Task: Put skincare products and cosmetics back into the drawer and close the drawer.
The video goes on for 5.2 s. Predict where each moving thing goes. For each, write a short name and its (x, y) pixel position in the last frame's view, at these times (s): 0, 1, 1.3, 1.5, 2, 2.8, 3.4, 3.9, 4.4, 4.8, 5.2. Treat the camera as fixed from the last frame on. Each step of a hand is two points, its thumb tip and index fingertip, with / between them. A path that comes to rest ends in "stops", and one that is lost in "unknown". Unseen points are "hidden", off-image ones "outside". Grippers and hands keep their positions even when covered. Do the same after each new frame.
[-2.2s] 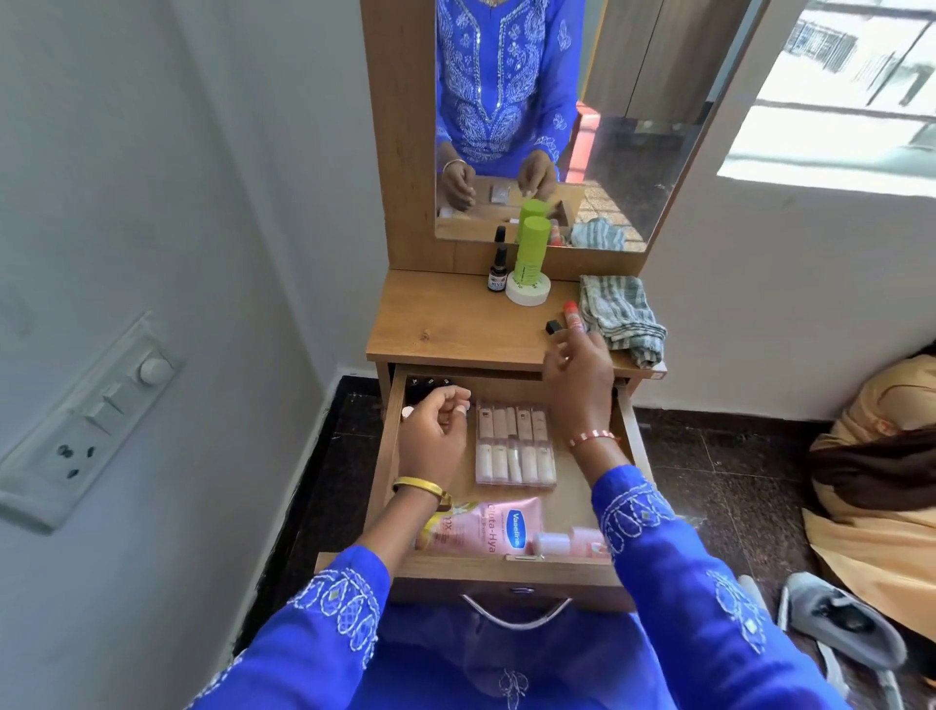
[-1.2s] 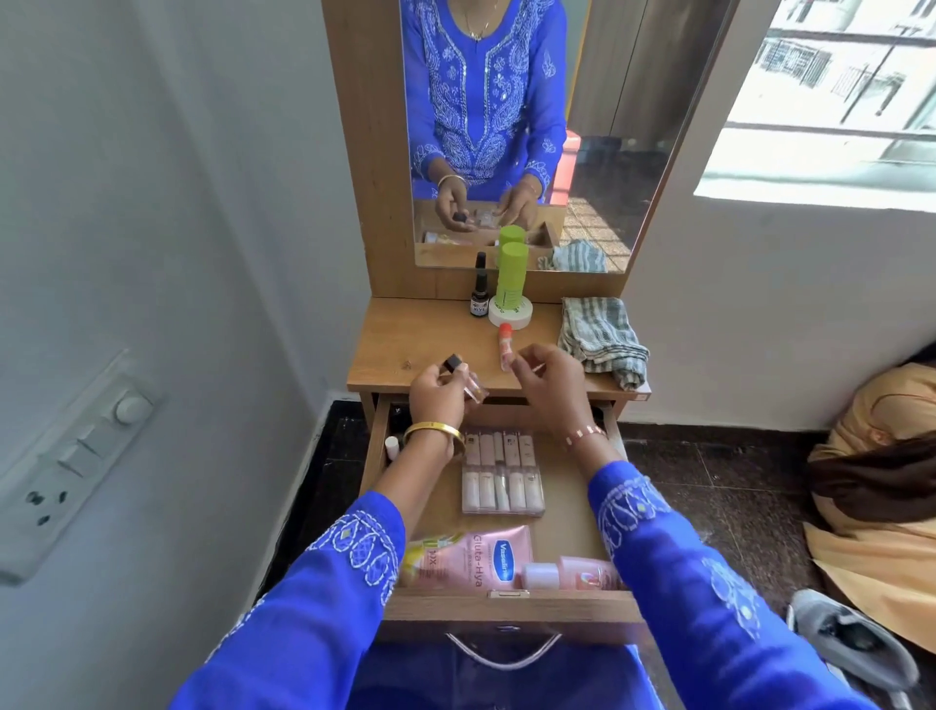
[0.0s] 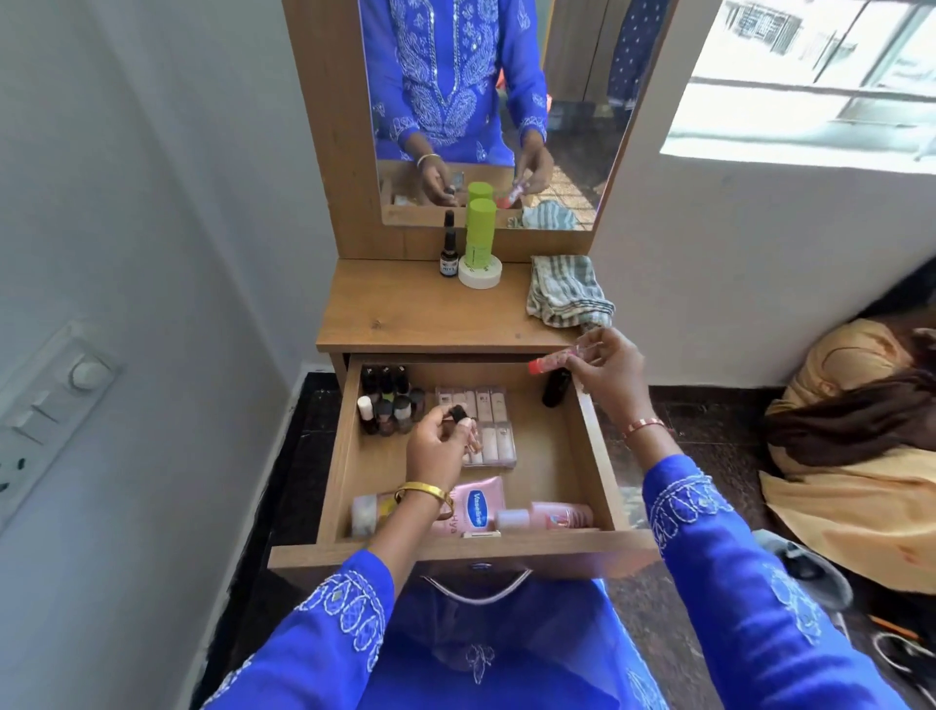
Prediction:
pink lip balm with red cap: (559, 359) hidden hidden hidden (537, 382) stops
lip gloss with black cap: (465, 426) (463, 426) (467, 427) (471, 426) (473, 423) (530, 396) (543, 397) stops
lime green bottle: (480, 233) (480, 233) (480, 233) (480, 233) (480, 233) (480, 233) (480, 233) (480, 233) (480, 233) (478, 233) (438, 257)
left hand: (466, 423)/(471, 412) (467, 422)/(469, 410) (470, 423)/(462, 405) (475, 422)/(467, 409) (463, 424)/(453, 406) (454, 427)/(466, 420) (454, 429)/(466, 423) (465, 426)/(480, 423) (438, 304)/(451, 299) (440, 278)/(453, 275) (458, 270)/(439, 250)
right hand: (565, 358)/(575, 349) (550, 415)/(548, 406) (542, 392)/(546, 391) (504, 396)/(499, 393) (472, 431)/(476, 429) (538, 400)/(544, 390) (560, 390)/(551, 386) (549, 377)/(553, 379) (482, 235)/(499, 204) (471, 218)/(494, 202) (430, 243)/(454, 234)

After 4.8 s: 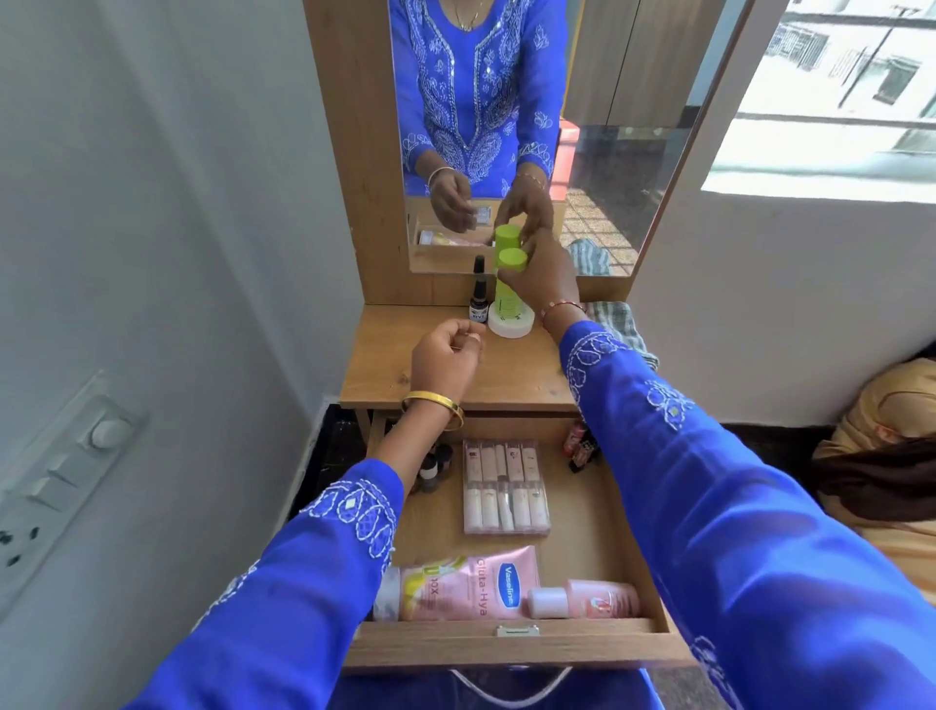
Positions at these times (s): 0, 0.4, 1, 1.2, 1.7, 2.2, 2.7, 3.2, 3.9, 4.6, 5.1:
lime green bottle: (510, 281) (470, 313) (413, 356) (413, 378) (417, 480) (397, 485) (445, 503) (456, 516) (490, 520) (581, 550) (589, 549)
small black bottle with white label: (478, 305) (477, 306) (476, 308) (471, 315) (490, 439) (503, 493) (603, 532) (609, 547) (627, 546) hidden hidden
left hand: (472, 335)/(485, 332) (491, 327)/(471, 304) (436, 353)/(420, 346) (435, 376)/(421, 371) (447, 476)/(426, 465) (424, 483)/(403, 469) (466, 508)/(448, 483) (476, 527)/(458, 485) (495, 555)/(483, 495) (464, 524)/(474, 514) (466, 523)/(474, 515)
right hand: (504, 267)/(528, 250) (462, 300)/(488, 290) (490, 291)/(482, 288) (494, 306)/(487, 300) (522, 420)/(516, 436) (532, 472)/(532, 482) (616, 509)/(612, 497) (632, 513)/(621, 500) (486, 519)/(495, 488) (583, 540)/(575, 507) (593, 549)/(582, 507)

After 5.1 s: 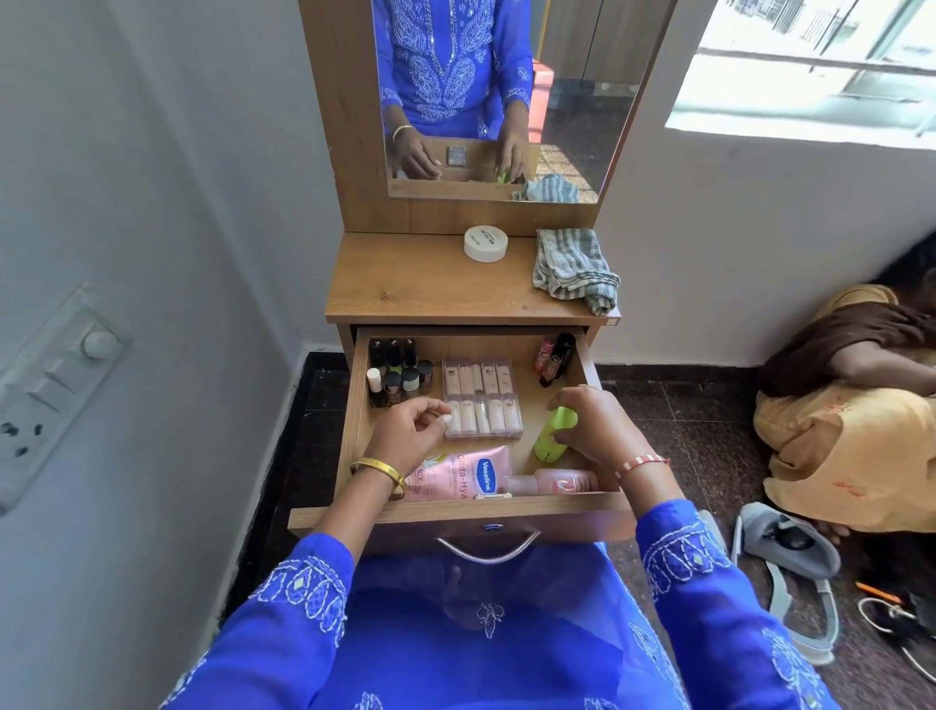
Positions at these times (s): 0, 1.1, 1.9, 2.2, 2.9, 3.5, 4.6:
round white cream jar: (486, 243) (486, 243) (486, 243) (486, 243) (484, 274) (462, 351) (401, 429)
left hand: (446, 418)/(453, 411) (449, 419)/(454, 410) (449, 406)/(457, 398) (442, 324)/(453, 320) (432, 306)/(446, 302) (437, 354)/(445, 355) (368, 393)/(380, 379)
right hand: (558, 436)/(550, 405) (600, 432)/(587, 422) (580, 386)/(562, 387) (505, 292)/(494, 276) (471, 287)/(501, 262) (438, 367)/(476, 320) (411, 429)/(429, 425)

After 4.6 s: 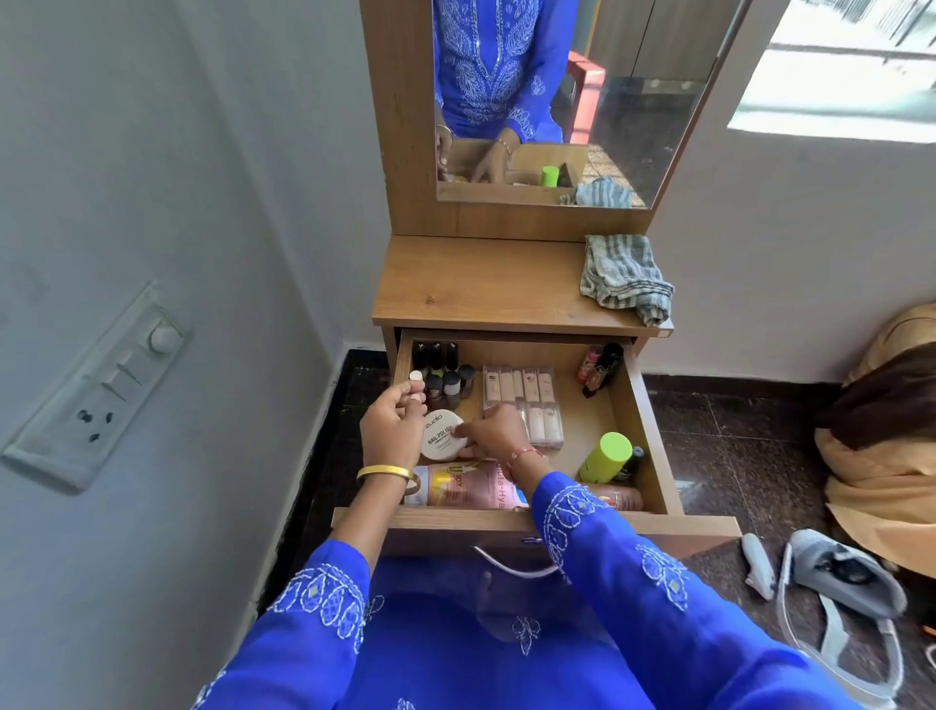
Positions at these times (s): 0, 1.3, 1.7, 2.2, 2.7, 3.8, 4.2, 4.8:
wooden drawer with metal handle: (524, 444) (524, 444) (526, 444) (522, 417) (521, 397) (515, 366) (512, 352) (513, 355)
left hand: (410, 397)/(423, 383) (501, 468)/(506, 466) (506, 533)/(509, 507) (501, 473)/(503, 453) (487, 415)/(485, 406) (475, 398)/(472, 384) (480, 363)/(482, 347) (469, 359)/(469, 343)
right hand: (451, 434)/(469, 431) (561, 516)/(544, 501) (552, 534)/(536, 506) (550, 475)/(537, 450) (554, 429)/(544, 412) (551, 394)/(555, 384) (525, 371)/(539, 358) (544, 347)/(568, 339)

